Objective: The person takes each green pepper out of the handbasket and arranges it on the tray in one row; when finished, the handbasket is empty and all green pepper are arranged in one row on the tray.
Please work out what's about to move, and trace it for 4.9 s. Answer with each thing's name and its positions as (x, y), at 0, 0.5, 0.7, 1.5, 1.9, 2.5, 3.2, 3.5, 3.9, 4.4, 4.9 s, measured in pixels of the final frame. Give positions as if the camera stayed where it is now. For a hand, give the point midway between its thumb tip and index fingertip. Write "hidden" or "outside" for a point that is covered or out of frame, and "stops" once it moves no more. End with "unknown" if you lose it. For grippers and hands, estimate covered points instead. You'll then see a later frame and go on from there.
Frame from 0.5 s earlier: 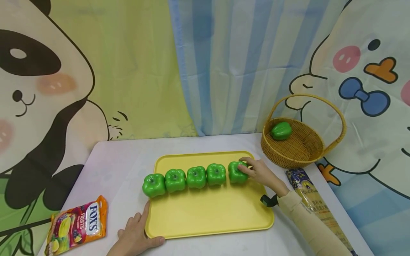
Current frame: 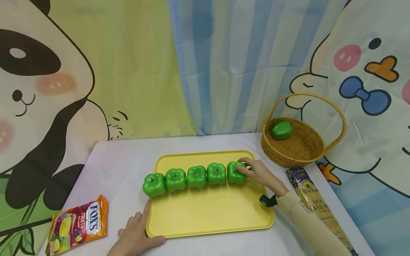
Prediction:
right hand: (235, 166) (235, 166) (235, 166) (250, 154) (264, 143) (275, 130) (281, 123) (283, 120) (285, 119) (284, 120) (282, 123)

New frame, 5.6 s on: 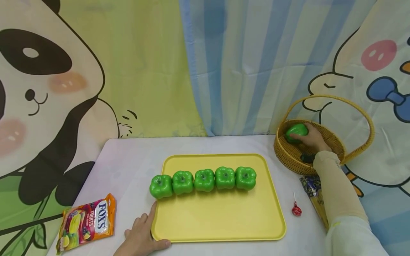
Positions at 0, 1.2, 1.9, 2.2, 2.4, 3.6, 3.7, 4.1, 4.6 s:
green bell pepper: (297, 134) (304, 134) (301, 133) (300, 136) (298, 138) (286, 147) (286, 147) (285, 148) (278, 155)
right hand: (298, 128) (304, 129) (299, 126) (298, 130) (296, 133) (283, 142) (283, 143) (281, 145) (273, 155)

